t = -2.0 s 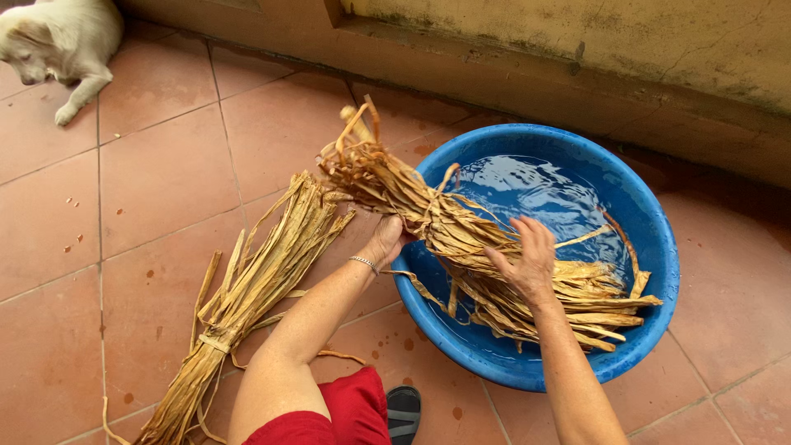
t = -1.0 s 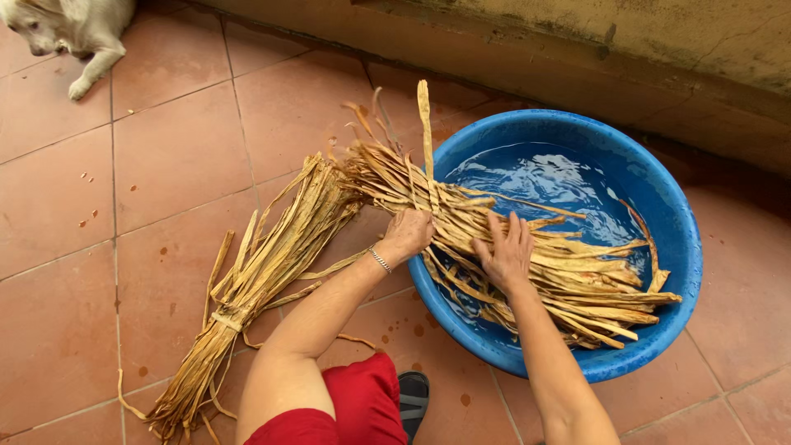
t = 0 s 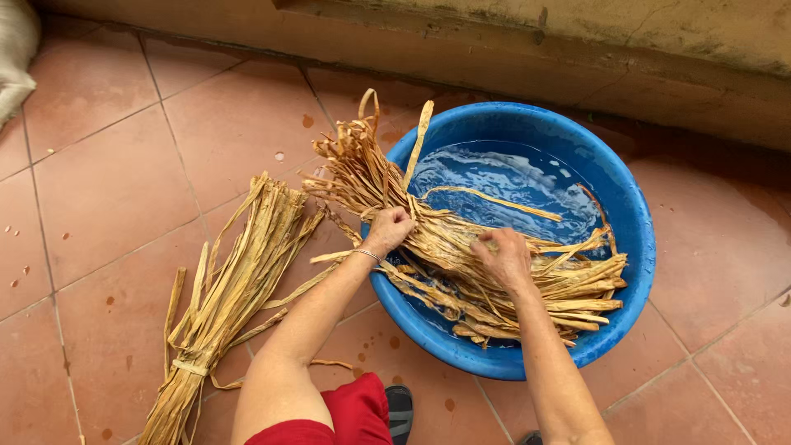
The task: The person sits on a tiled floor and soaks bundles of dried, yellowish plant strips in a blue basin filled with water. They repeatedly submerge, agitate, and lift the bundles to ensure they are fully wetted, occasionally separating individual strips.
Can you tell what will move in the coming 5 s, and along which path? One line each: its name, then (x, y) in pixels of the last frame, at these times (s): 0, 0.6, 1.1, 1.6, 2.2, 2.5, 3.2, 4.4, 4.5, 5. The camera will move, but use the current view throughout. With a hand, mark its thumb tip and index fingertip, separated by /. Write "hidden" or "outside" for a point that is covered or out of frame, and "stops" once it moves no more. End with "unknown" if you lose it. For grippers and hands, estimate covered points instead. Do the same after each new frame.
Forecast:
bundle of dried yellowish plant strips: (463, 250) (460, 256) (459, 253) (450, 253) (460, 249) (470, 260) (468, 248) (473, 242) (469, 240) (451, 230)
left hand: (414, 222)/(405, 229) (404, 236)/(412, 211) (419, 244)/(415, 226) (416, 246)/(412, 220) (411, 240)/(416, 206) (418, 235)/(438, 213) (430, 194)/(417, 204) (429, 255)/(436, 233) (430, 260)/(431, 226) (432, 224)/(427, 200)
right hand: (473, 245)/(483, 240) (426, 239)/(431, 235) (433, 234)/(436, 228) (436, 224)/(440, 222) (456, 245)/(460, 241) (447, 202)/(445, 208) (411, 233)/(413, 231) (511, 261)/(499, 245) (512, 260)/(502, 248) (503, 289)/(506, 230)

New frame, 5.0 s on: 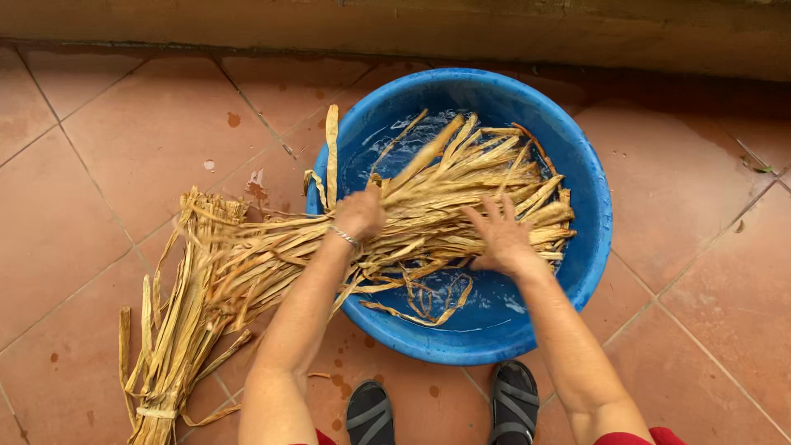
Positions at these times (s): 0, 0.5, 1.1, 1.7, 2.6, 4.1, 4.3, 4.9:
bundle of dried yellowish plant strips: (408, 220) (415, 227) (386, 216) (394, 208) (401, 175) (446, 169) (441, 169) (465, 161)
left hand: (387, 218)/(377, 192) (399, 223)/(396, 189) (414, 232)/(420, 174) (412, 234)/(424, 210) (403, 240)/(419, 211) (418, 215)/(363, 187) (447, 241)/(401, 196) (442, 216)/(413, 180)
right hand: (470, 272)/(463, 211) (456, 250)/(452, 237) (470, 217)/(469, 163) (463, 230)/(474, 214) (466, 211)/(475, 202) (508, 198)/(544, 169) (449, 224)/(489, 176) (495, 200)/(500, 191)

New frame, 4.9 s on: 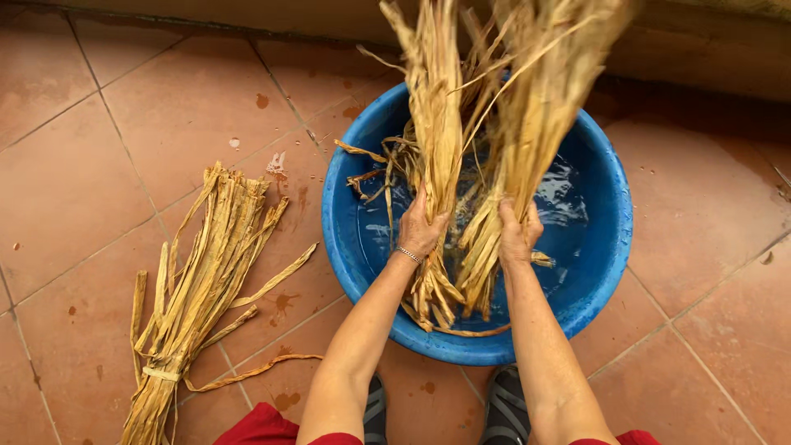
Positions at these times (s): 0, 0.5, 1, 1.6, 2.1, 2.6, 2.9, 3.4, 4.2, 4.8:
bundle of dried yellowish plant strips: (476, 161) (494, 164) (491, 158) (477, 162) (478, 179) (495, 169) (489, 169) (487, 170) (426, 223) (444, 204)
left hand: (448, 214)/(422, 175) (448, 257)/(445, 201) (428, 229)/(438, 201) (459, 247)/(452, 233) (491, 291)/(470, 233) (433, 191)/(388, 164) (470, 243)/(463, 210) (461, 239)/(444, 213) (374, 226)/(373, 216) (400, 200)/(412, 183)
right hand: (504, 203)/(510, 195) (472, 218)/(535, 197) (522, 248)/(525, 210) (496, 240)/(507, 224) (478, 203)/(541, 191) (479, 212)/(522, 228) (490, 202)/(475, 210) (482, 199)/(456, 205) (467, 243)/(485, 213) (521, 213)/(535, 211)

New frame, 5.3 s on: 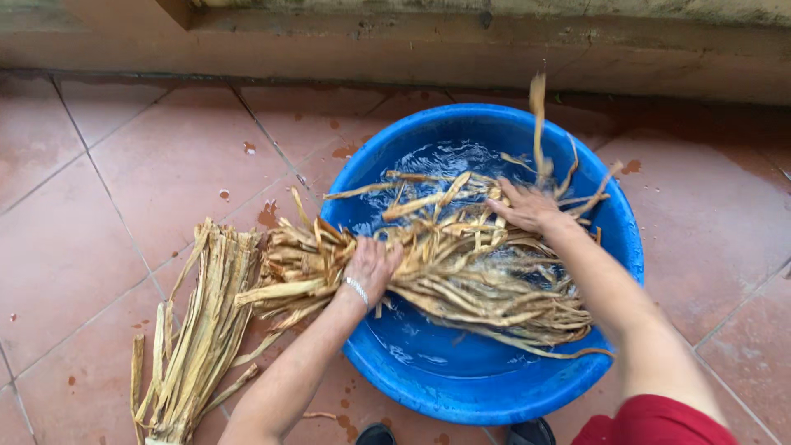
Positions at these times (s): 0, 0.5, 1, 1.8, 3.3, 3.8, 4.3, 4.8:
bundle of dried yellowish plant strips: (426, 262) (431, 257) (447, 243) (459, 247) (443, 254) (450, 250) (455, 246) (448, 246)
left hand: (383, 263)/(396, 243) (395, 249)/(404, 229) (415, 263)/(398, 234) (421, 238)/(406, 225) (411, 251)/(418, 247) (440, 263)/(436, 260) (453, 268)/(452, 260) (479, 283)/(451, 262)
right hand: (488, 203)/(501, 177) (509, 299)/(500, 261) (532, 248)/(542, 218) (551, 245)/(527, 229) (444, 259)/(455, 257) (470, 241)/(496, 220) (470, 282)/(494, 251) (492, 253)/(514, 226)

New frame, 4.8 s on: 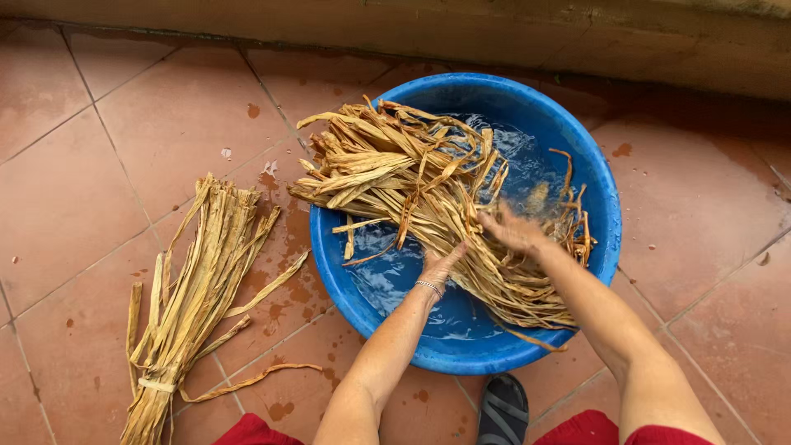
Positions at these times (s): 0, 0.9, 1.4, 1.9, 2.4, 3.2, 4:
bundle of dried yellowish plant strips: (439, 213) (466, 194) (382, 197) (411, 224) (404, 209) (408, 213) (418, 226)
left hand: (465, 247)/(441, 231) (445, 234)/(428, 206) (392, 195)/(396, 178) (389, 213)/(421, 187) (435, 239)/(435, 204) (463, 235)/(468, 201) (425, 201)/(415, 201)
right hand: (479, 218)/(503, 199) (511, 259)/(521, 250) (565, 205)/(571, 202) (463, 275)/(476, 211) (478, 238)/(485, 221) (487, 229)/(498, 232) (489, 332)/(472, 283)

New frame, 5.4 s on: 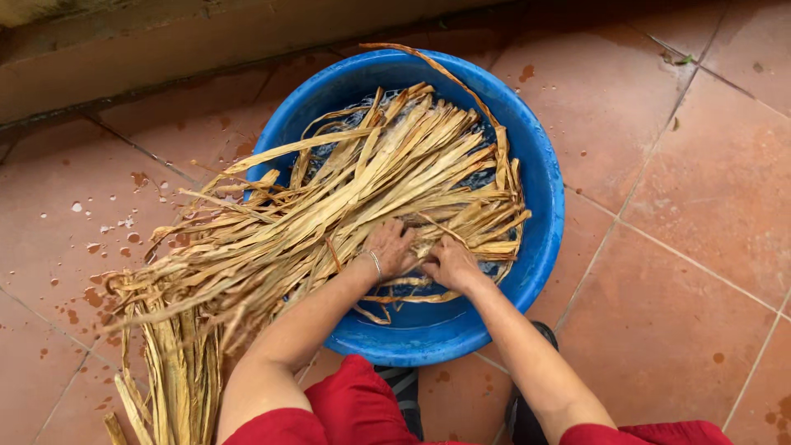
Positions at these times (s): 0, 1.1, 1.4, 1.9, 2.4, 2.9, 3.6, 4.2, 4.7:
left hand: (412, 259)/(411, 234) (427, 255)/(428, 252) (425, 264)/(420, 268) (426, 230)/(418, 227) (439, 213)/(439, 211) (458, 232)/(455, 224) (455, 273)/(451, 215) (416, 269)/(407, 275) (395, 300)/(376, 283)
right hand: (425, 268)/(429, 259) (440, 212)/(424, 221) (486, 177)/(473, 190) (469, 215)/(453, 226) (474, 208)/(468, 214) (468, 205)/(454, 209) (514, 205)/(500, 217) (497, 189)/(482, 199) (501, 220)/(486, 232)

